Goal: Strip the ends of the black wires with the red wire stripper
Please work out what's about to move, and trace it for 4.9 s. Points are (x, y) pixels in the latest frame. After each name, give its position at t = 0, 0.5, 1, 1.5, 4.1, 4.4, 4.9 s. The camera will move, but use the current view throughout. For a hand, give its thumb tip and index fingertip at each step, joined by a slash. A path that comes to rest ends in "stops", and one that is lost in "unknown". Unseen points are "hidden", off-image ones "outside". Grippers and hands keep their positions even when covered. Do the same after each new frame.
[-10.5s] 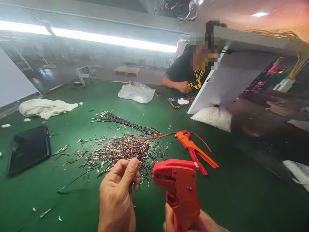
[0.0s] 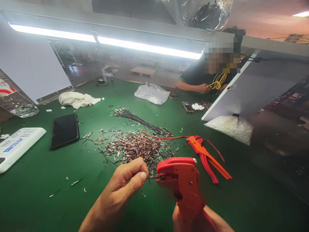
red wire stripper: hidden hidden hidden (185, 205) (187, 198) (186, 200) (186, 189)
black wire with blue tip: (116, 166) (117, 167) (145, 186) (146, 185) (151, 183) (149, 189) (130, 177)
left hand: (145, 170)/(140, 186) (145, 178)/(136, 189) (145, 179)/(135, 189) (145, 181)/(136, 189) (149, 183)/(142, 193) (146, 190)/(140, 199) (148, 176)/(146, 181)

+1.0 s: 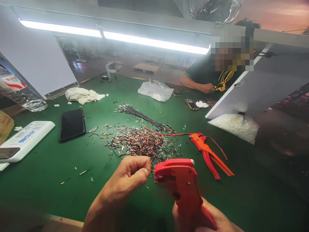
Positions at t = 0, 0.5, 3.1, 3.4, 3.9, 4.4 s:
red wire stripper: hidden (186, 196) (188, 190) (188, 192) (188, 182) (192, 170)
black wire with blue tip: (149, 177) (150, 176) (154, 174) (152, 179) (134, 168) (156, 157)
left hand: (149, 171)/(139, 179) (148, 172)/(140, 180) (152, 174)/(146, 182) (149, 180)/(144, 187) (151, 168)/(149, 173) (149, 154)/(151, 162)

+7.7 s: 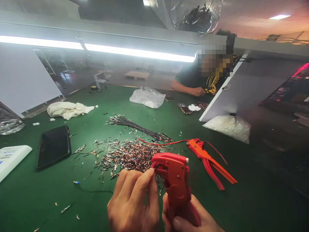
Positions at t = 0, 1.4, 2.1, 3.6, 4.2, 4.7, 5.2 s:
red wire stripper: (178, 187) (182, 192) (181, 195) (176, 191) (185, 181) (180, 184) (185, 169)
black wire with blue tip: (106, 191) (95, 189) (93, 191) (97, 196) (112, 206) (110, 208) (129, 206)
left hand: (149, 176)/(154, 173) (142, 179)/(147, 185) (142, 181)/(143, 196) (143, 179)/(141, 199) (170, 186)/(169, 211) (166, 188)/(166, 209) (188, 217)/outside
right hand: (174, 223)/(167, 219) outside/(175, 228) outside outside outside/(168, 214) outside/(161, 216) (189, 226)/(169, 182)

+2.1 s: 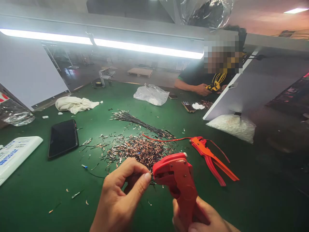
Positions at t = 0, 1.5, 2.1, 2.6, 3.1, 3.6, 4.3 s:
red wire stripper: (183, 187) (180, 183) (189, 174) (183, 176) (189, 164) (186, 176) (189, 175)
black wire with blue tip: (103, 178) (108, 182) (120, 193) (118, 195) (135, 194) (120, 197) (124, 204)
left hand: (148, 171)/(149, 185) (150, 170)/(147, 187) (174, 177)/(173, 199) (171, 179)/(170, 198) (191, 206)/(184, 221) (179, 170)/(173, 190) (183, 177)/(175, 192)
right hand: outside/(183, 224) (192, 223)/(170, 219) (182, 220)/(172, 203) (177, 223)/(165, 205) (192, 215)/(172, 175) (176, 209)/(169, 191) (182, 198)/(177, 202)

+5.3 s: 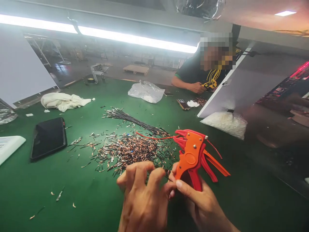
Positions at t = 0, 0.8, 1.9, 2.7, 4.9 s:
red wire stripper: (191, 158) (191, 178) (187, 178) (181, 184) hidden
black wire with blue tip: (162, 170) (127, 153) (133, 149) (121, 152) (108, 152)
left hand: (161, 177)/(166, 177) (145, 138)/(142, 140) (151, 148)/(142, 144) (144, 147)/(139, 153) (153, 148)/(139, 165)
right hand: (177, 178)/(173, 173) outside/(173, 208) outside/(169, 207) outside/(162, 213) unknown

